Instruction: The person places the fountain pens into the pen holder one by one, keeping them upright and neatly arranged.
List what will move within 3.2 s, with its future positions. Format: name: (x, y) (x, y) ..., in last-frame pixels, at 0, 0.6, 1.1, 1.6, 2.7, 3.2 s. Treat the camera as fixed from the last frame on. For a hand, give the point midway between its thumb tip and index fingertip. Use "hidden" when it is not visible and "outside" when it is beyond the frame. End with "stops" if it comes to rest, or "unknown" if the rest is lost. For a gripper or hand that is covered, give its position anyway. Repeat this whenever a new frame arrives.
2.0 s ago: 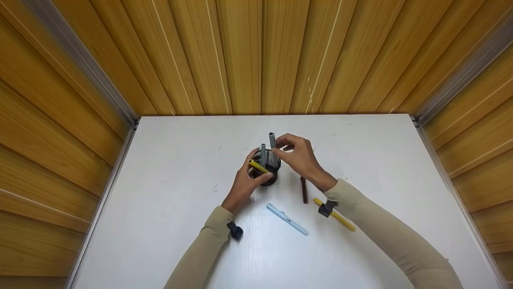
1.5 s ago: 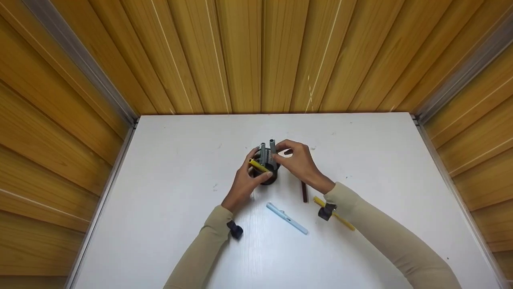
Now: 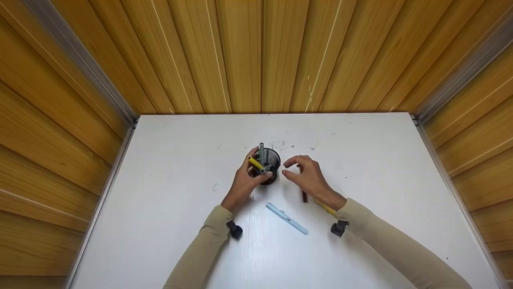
right hand: (287, 172) (288, 186) (290, 202) (289, 210) (285, 218) (285, 218)

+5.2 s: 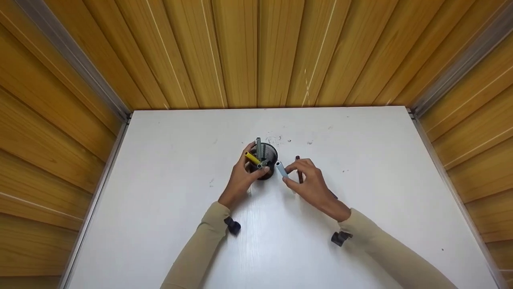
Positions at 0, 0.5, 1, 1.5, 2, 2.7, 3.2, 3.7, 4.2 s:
light blue fountain pen: (284, 173) (282, 162) (282, 151) (280, 143) (273, 139) (268, 144) (267, 149) (267, 152) (267, 156)
right hand: (288, 179) (285, 163) (284, 152) (283, 143) (277, 141) (271, 146) (271, 153) (271, 157) (273, 158)

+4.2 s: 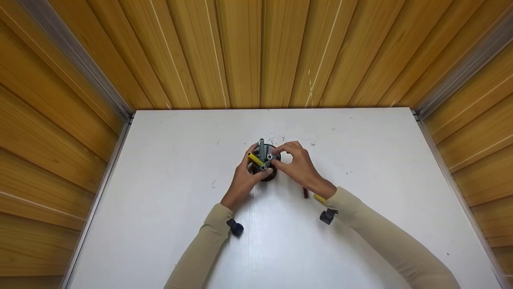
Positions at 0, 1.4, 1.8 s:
right hand: (276, 160) (306, 178) (315, 180)

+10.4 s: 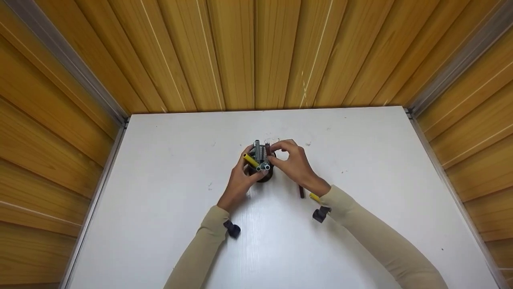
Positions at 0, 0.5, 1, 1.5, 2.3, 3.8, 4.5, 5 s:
maroon fountain pen: (269, 151) (266, 161) stops
yellow fountain pen: (316, 198) (316, 198) (316, 198) (316, 198) (316, 198) (336, 212) (334, 212) (329, 202)
right hand: (272, 156) (279, 158) (293, 168) (301, 179) (318, 192) (325, 207) (327, 207) (326, 201)

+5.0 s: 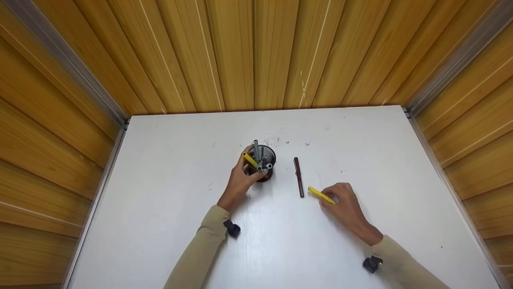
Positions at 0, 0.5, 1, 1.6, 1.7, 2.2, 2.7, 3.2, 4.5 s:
yellow fountain pen: (327, 198) (324, 189) (320, 182) (314, 177) (314, 176) (308, 171) (305, 167) (301, 162) (285, 149)
right hand: (326, 201) (323, 190) (319, 183) (314, 179) (314, 178) (310, 174) (305, 170) (302, 165) (288, 153)

